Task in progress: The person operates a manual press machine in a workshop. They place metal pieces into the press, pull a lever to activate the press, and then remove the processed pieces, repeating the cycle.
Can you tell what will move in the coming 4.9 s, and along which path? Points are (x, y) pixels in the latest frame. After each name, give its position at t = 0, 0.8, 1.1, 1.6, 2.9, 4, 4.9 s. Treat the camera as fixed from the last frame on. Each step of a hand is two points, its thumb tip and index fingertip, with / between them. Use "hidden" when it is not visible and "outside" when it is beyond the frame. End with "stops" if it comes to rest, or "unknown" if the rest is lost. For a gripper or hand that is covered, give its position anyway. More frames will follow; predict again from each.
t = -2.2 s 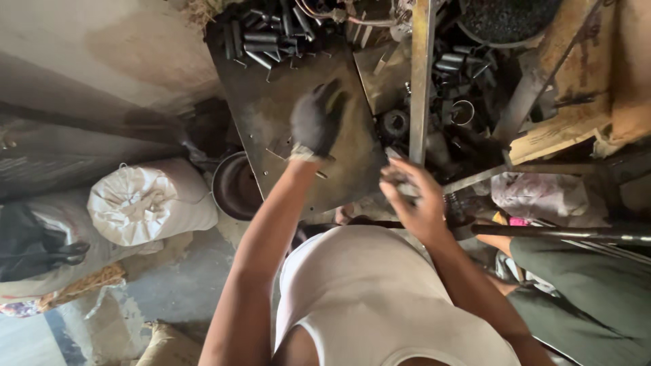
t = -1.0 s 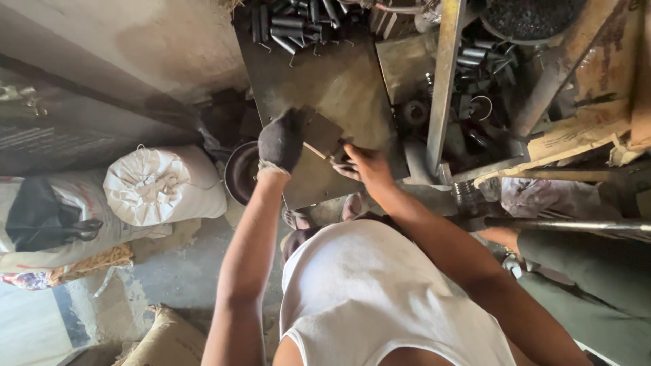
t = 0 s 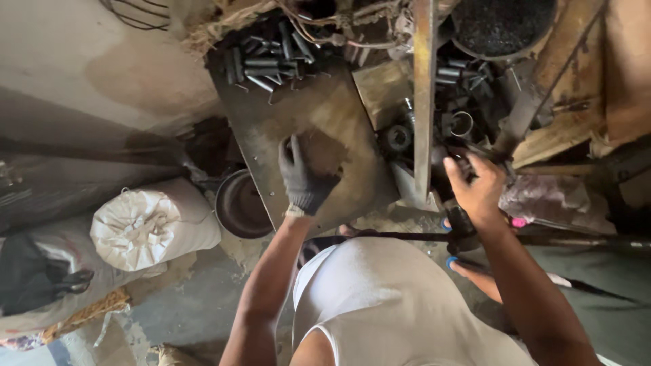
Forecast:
brown metal mold block: (322, 153) (393, 78) (392, 67) (389, 73) (406, 79) stops
long steel screw handle bar: (460, 240) (460, 240) (460, 240) (460, 240) (450, 224) (452, 208) (436, 218)
left hand: (339, 166)/(299, 133) (392, 104)/(367, 47) (401, 93)/(376, 61) (400, 89)/(374, 61) (319, 204)/(314, 184) (381, 276)/(366, 272) (376, 283)/(369, 282)
right hand: (448, 160)/(456, 149) (453, 144)/(451, 133) (423, 56)/(421, 50) (410, 58)/(411, 57) (540, 226)/(543, 210) (578, 163)/(543, 158) (556, 140)/(548, 143)

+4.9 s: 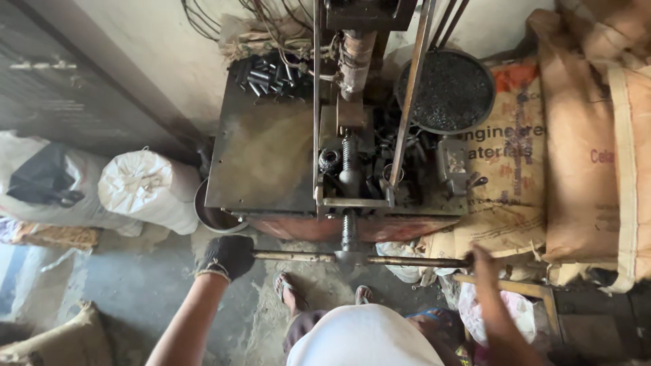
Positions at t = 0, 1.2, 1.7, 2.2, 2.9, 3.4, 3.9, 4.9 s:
long steel screw handle bar: (348, 258) (339, 266) (340, 269) (342, 270) (343, 269) (344, 265) (346, 268) (346, 254)
left hand: (248, 254)/(246, 254) (252, 272)/(237, 264) (253, 272)/(239, 266) (253, 270)/(240, 266) (253, 265)/(240, 262) (254, 262)/(245, 257) (254, 266)/(244, 261) (255, 252)/(243, 252)
right hand: (474, 235)/(471, 238) (451, 152)/(455, 147) (450, 152)/(454, 146) (450, 149)/(455, 143) (452, 146)/(457, 139) (452, 145)/(457, 136) (452, 145)/(455, 137) (449, 166)/(461, 167)

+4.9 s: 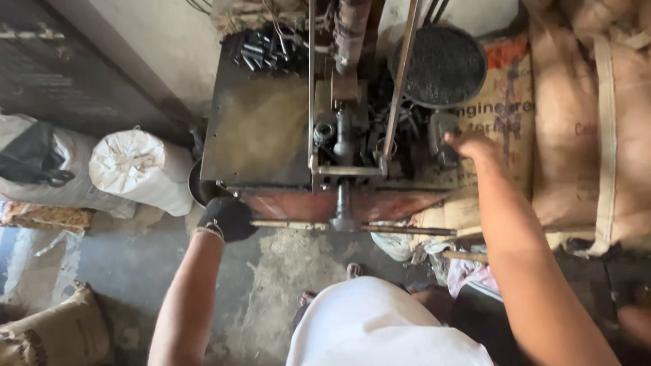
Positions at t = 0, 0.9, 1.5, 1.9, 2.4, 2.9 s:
left hand: (253, 221)/(240, 222) (250, 218)/(242, 217) (261, 226)/(254, 222) (262, 225)/(255, 221) (259, 217)/(253, 213) (261, 214)/(255, 210)
right hand: (447, 134)/(459, 135) (463, 145)/(465, 146) (479, 165)/(472, 162) (480, 164)/(474, 161) (464, 136)/(468, 142) (448, 63)/(464, 49)

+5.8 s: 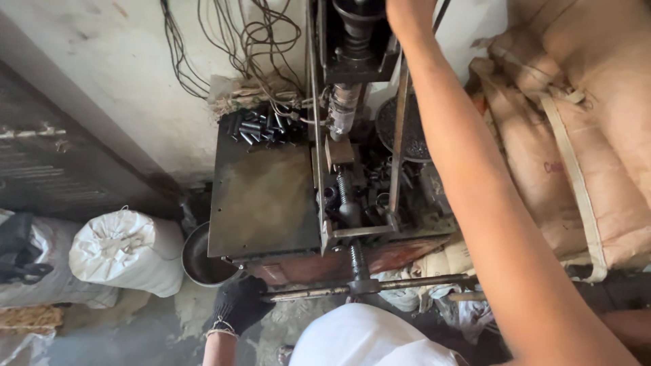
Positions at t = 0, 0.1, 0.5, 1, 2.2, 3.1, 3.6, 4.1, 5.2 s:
long steel screw handle bar: (363, 287) (362, 289) (369, 289) (369, 292) (371, 288) (382, 292) (371, 277) (377, 279) (366, 286)
left hand: (269, 298)/(262, 294) (269, 301)/(262, 295) (276, 303)/(271, 298) (276, 311)/(269, 307) (278, 305)/(269, 305) (284, 304)/(278, 305) (290, 286)/(293, 273) (260, 230)/(264, 224) (345, 157)/(330, 129)

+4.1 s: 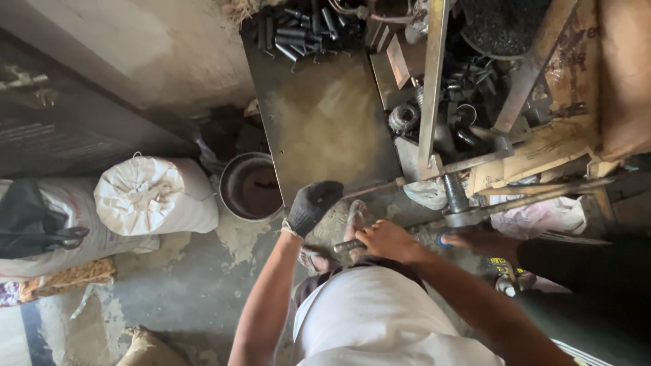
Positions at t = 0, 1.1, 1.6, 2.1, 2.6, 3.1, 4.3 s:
brown metal mold block: (406, 61) (414, 73) (382, 82) (328, 123) (323, 126) stops
small metal mold end plate: hidden hidden hidden hidden (338, 146) (366, 167) hidden
long steel screw handle bar: (461, 218) (463, 231) stops
left hand: (337, 196)/(339, 187) (416, 80)/(393, 41) (384, 106)/(382, 44) (331, 124)/(297, 97) (316, 121)/(297, 103) (332, 163)/(320, 145) (337, 95)/(339, 86)
right hand: (359, 255)/(365, 238) (431, 64)/(431, 64) (433, 71)/(431, 62) (342, 168)/(363, 132) (325, 156)/(349, 135) (359, 184)/(382, 153) (452, 149)/(454, 153)

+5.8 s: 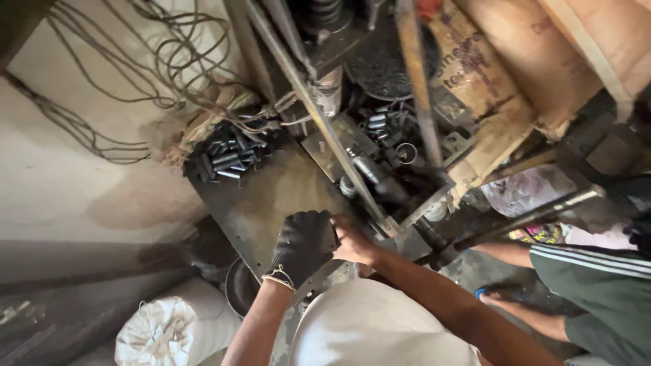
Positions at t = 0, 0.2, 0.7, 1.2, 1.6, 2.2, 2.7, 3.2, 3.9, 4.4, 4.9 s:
brown metal mold block: (332, 234) (330, 239) (283, 235) (331, 249) (312, 201) (313, 192) (313, 192) (313, 192) (313, 192) (313, 192) hidden
black molded plastic tube: hidden hidden hidden (269, 234) (271, 240) (278, 239) (280, 242) (326, 260) (319, 241) (310, 233) (278, 194)
left hand: (335, 252)/(327, 219) (325, 246)/(317, 229) (259, 211)/(257, 206) (253, 201)/(251, 205) (257, 206)/(255, 209) (257, 207)/(255, 212) (259, 209)/(255, 214) stops
right hand: (321, 253)/(319, 234) (324, 255)/(324, 226) (287, 249)/(287, 214) (332, 266)/(336, 229) (313, 221)/(313, 193) (284, 248)/(296, 251) (287, 252)/(298, 248) (335, 270)/(339, 267) (331, 254)/(330, 237) (314, 244)/(311, 228) (289, 194)/(290, 190)

